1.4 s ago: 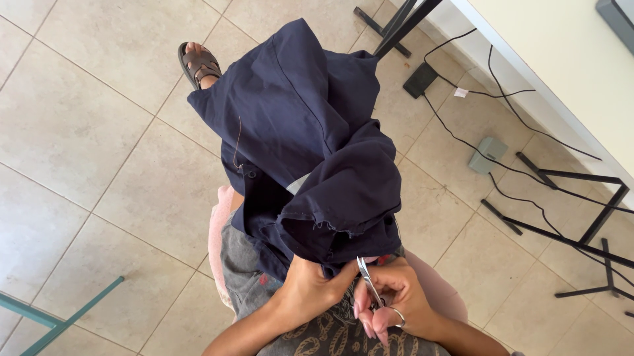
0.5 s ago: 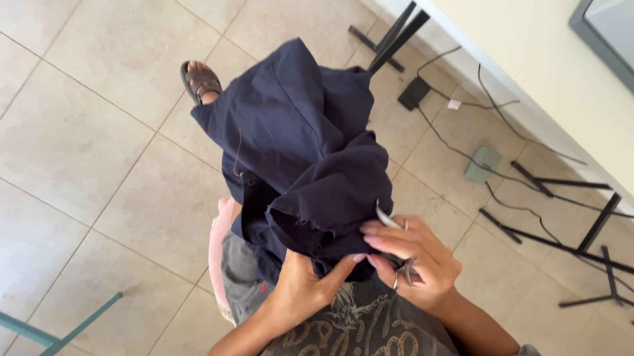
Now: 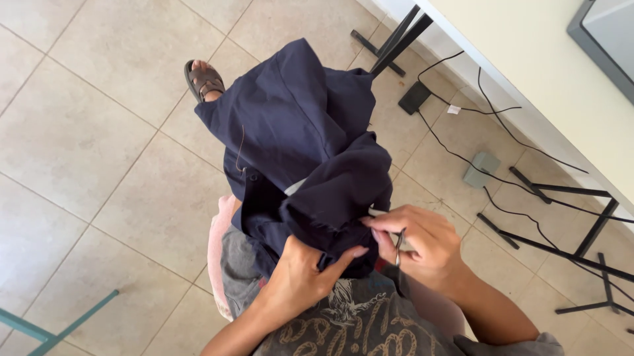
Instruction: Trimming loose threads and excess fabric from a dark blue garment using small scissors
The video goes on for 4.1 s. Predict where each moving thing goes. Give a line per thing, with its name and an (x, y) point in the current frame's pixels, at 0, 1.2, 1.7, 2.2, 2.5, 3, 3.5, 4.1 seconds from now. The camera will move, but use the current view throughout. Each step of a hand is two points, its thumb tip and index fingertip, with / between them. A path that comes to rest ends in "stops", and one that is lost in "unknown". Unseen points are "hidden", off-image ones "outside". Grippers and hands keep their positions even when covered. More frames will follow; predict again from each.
small metal scissors: (394, 235) (387, 215) (429, 215) (334, 190) (398, 186) (380, 197) (388, 251) (388, 247)
left hand: (363, 253)/(352, 240) (353, 249)/(321, 256) (340, 236)/(347, 224) (344, 231)/(331, 249) (338, 226)/(325, 247) (343, 238)/(329, 254) (348, 236)/(334, 256) (350, 245)/(309, 271)
right hand: (372, 229)/(374, 233) (356, 228)/(356, 221) (385, 231)/(396, 206) (319, 199)/(308, 195) (358, 203)/(360, 187) (352, 224)/(361, 208) (384, 300)/(393, 262) (383, 285)/(401, 253)

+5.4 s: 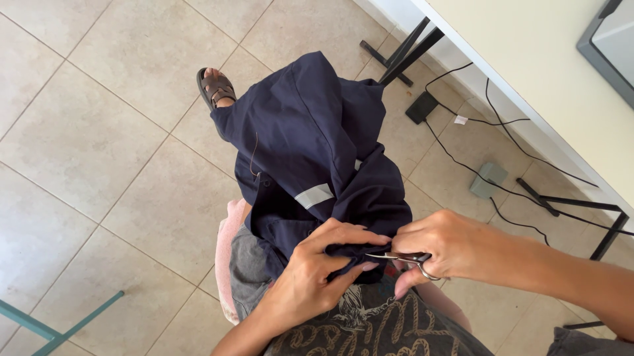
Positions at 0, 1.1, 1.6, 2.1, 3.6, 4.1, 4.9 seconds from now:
small metal scissors: (404, 258) (389, 247) (376, 227) (406, 289) (403, 277) (393, 230) (351, 214)
left hand: (372, 267)/(370, 273) (352, 253)/(322, 268) (348, 271)/(353, 265) (351, 260)/(345, 265) (369, 278)/(369, 267) (347, 262)/(358, 259) (308, 265)/(324, 264)
right hand: (396, 299)/(416, 266) (362, 244)/(375, 246) (359, 258)/(361, 252) (414, 347)/(387, 306) (398, 321)/(405, 293) (368, 263)/(352, 226) (337, 226)/(323, 193)

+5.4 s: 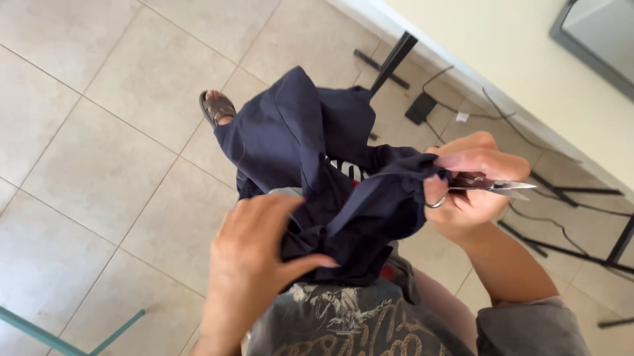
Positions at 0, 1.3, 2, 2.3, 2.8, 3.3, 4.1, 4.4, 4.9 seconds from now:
dark blue garment: (312, 178) (300, 174) (290, 177) (286, 179) (294, 175) (293, 180) (281, 182) (283, 177) (287, 173)
small metal scissors: (477, 185) (394, 215) (406, 216) (407, 218) (413, 245) (403, 231) (394, 196) (398, 172) (404, 159)
left hand: (336, 258)/(305, 214) (326, 235)/(321, 203) (318, 212)/(311, 179) (337, 229)/(313, 198) (354, 229)/(321, 204) (356, 230)/(319, 206) (346, 232)/(340, 219) (330, 206)/(338, 190) (337, 199)/(347, 201)
right hand: (428, 177)/(448, 166) (373, 217)/(361, 210) (375, 208)/(374, 207) (371, 227)/(373, 211) (412, 279)/(422, 230) (397, 245)/(415, 223) (367, 208)/(363, 201) (362, 199)/(366, 196) (379, 195)/(376, 175)

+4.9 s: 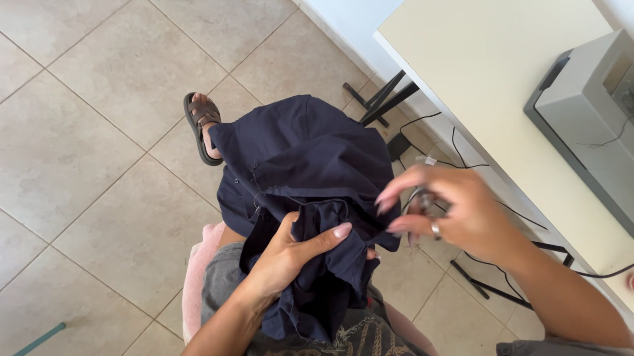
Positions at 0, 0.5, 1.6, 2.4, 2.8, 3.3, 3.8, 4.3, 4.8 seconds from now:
dark blue garment: (305, 198) (309, 205) (304, 212) (304, 214) (304, 207) (316, 199) (341, 197) (326, 195) (328, 189)
small metal scissors: (424, 203) (411, 282) (415, 269) (435, 249) (423, 228) (421, 247) (493, 252) (354, 206) (316, 203)
left hand: (350, 230)/(357, 233) (361, 237)/(327, 261) (365, 244)/(321, 267) (376, 270)/(341, 278) (368, 262)/(355, 258) (366, 250)/(315, 259) (364, 238)/(334, 252) (367, 270)/(344, 279) (366, 265)/(363, 259)
right hand: (397, 232)/(394, 213) (395, 328)/(407, 294) (403, 301)/(413, 273) (398, 261)/(396, 261) (387, 250)/(383, 249) (420, 241)/(419, 238) (459, 233)/(446, 217) (328, 217)/(304, 204) (297, 216)/(282, 179)

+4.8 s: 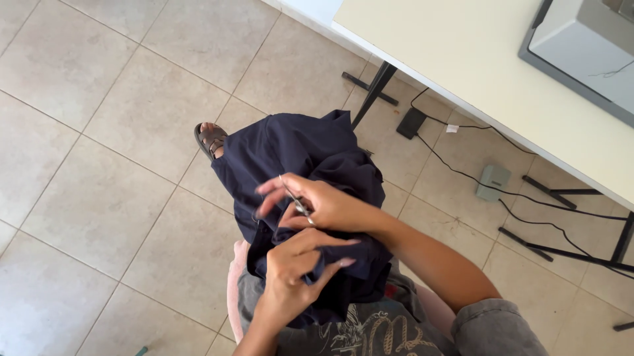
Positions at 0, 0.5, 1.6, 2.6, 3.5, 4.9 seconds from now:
dark blue garment: (302, 193) (297, 199) (299, 200) (303, 200) (304, 202) (307, 209)
small metal scissors: (300, 207) (422, 258) (395, 269) (403, 275) (405, 282) (387, 255)
left hand: (352, 260)/(350, 254) (348, 245)/(316, 268) (359, 263)/(324, 285) (364, 275)/(357, 281) (333, 300)/(342, 293) (326, 285)/(335, 261)
right hand: (282, 223)/(264, 191) (413, 310)/(387, 219) (390, 316)/(404, 290) (396, 316)/(405, 294) (401, 325)/(415, 303) (357, 256)/(361, 261)

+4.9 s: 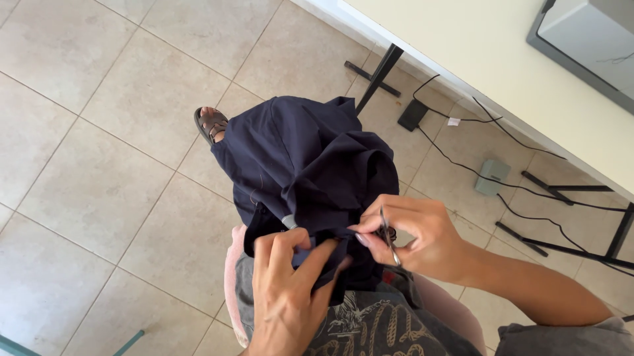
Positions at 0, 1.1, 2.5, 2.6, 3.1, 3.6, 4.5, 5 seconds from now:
dark blue garment: (307, 188) (308, 186) (316, 184) (319, 174) (322, 171) (321, 175) stops
small metal scissors: (387, 235) (389, 254) (373, 215) (368, 233) (378, 243) (394, 222) (382, 268) (383, 265)
left hand: (324, 264)/(334, 241) (352, 241)/(353, 232) (345, 252)/(340, 258) (350, 258)/(348, 255) (344, 243)/(347, 228) (341, 248)/(346, 249) (345, 248)/(353, 247) (348, 256)/(358, 251)
right hand: (357, 236)/(360, 240) (359, 240)/(357, 230) (352, 239)/(353, 241) (350, 243)/(353, 243) (350, 238)/(356, 239) (365, 248)/(362, 229) (380, 306)/(396, 272) (378, 300)/(396, 271)

